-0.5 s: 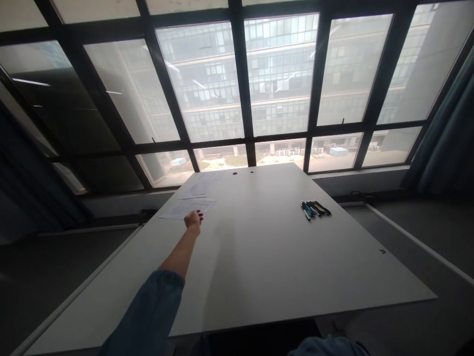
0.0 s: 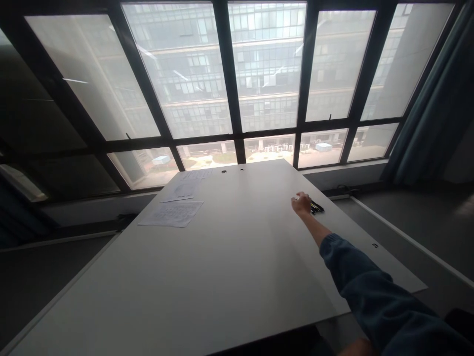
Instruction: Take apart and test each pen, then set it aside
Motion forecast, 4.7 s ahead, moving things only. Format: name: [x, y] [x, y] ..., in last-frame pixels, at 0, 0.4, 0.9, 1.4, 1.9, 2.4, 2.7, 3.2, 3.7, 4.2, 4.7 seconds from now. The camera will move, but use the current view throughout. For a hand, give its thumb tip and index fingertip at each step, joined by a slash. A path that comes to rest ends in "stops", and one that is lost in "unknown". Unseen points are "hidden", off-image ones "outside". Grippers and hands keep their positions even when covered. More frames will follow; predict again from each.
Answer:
bunch of assorted pens: [315, 207] [302, 204] [288, 207] [220, 232] [193, 245] [182, 247] [180, 254] [182, 245] [178, 252] stops
black pen: hidden hidden hidden hidden [202, 241] [192, 243] [196, 243] [196, 243] [196, 237] [226, 234] [246, 232]
right hand: [293, 196]/[295, 194] [299, 203]/[308, 198] [284, 212]/[285, 205] [219, 244]/[217, 234] [203, 245]/[198, 241] [195, 242]/[190, 244] [211, 245]/[206, 244] [224, 248]/[219, 249] [248, 242]/[244, 243] [244, 241]/[241, 244] [257, 232]/[256, 233]

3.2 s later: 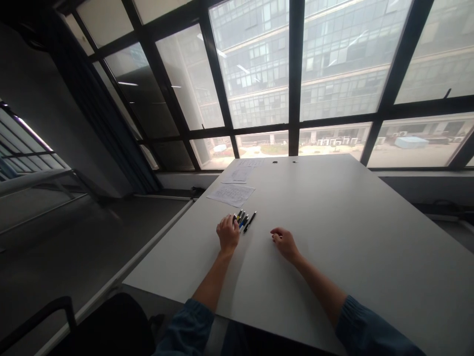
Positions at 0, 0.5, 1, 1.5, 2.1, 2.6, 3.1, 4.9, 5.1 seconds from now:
black pen: [250, 222] [251, 217] [279, 221] [302, 225] [305, 226] [305, 224] [306, 225] [308, 236] [308, 236]
left hand: [237, 221]/[237, 215] [254, 224]/[253, 220] [280, 221]/[281, 218] [289, 224]/[288, 221] [289, 225]/[290, 223] [289, 224]/[289, 222] [291, 224]/[290, 223] [286, 212]/[284, 206] [292, 232]/[291, 225]
right hand: [275, 235]/[270, 234] [302, 236]/[297, 235] [298, 234]/[293, 236] [315, 229]/[312, 229] [323, 227]/[322, 226] [322, 225]/[321, 226] [323, 225]/[322, 225] [354, 213]/[348, 206] [328, 225]/[325, 225]

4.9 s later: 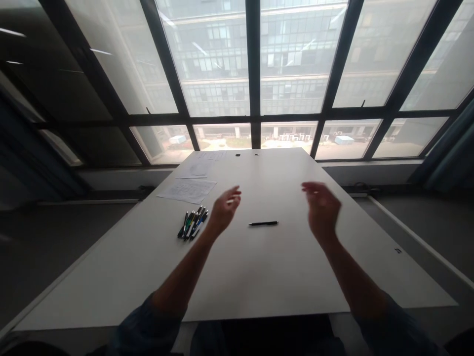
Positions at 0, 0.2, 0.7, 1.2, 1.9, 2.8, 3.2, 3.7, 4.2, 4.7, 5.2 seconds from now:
black pen: [264, 223] [264, 223] [262, 217] [258, 209] stops
left hand: [243, 203]/[241, 198] [250, 222]/[249, 215] [249, 217]/[249, 217] [244, 211]/[244, 210] stops
right hand: [297, 197]/[293, 192] [280, 211]/[278, 211] [276, 217]/[275, 218] [271, 207]/[271, 208] [271, 208]/[271, 210] stops

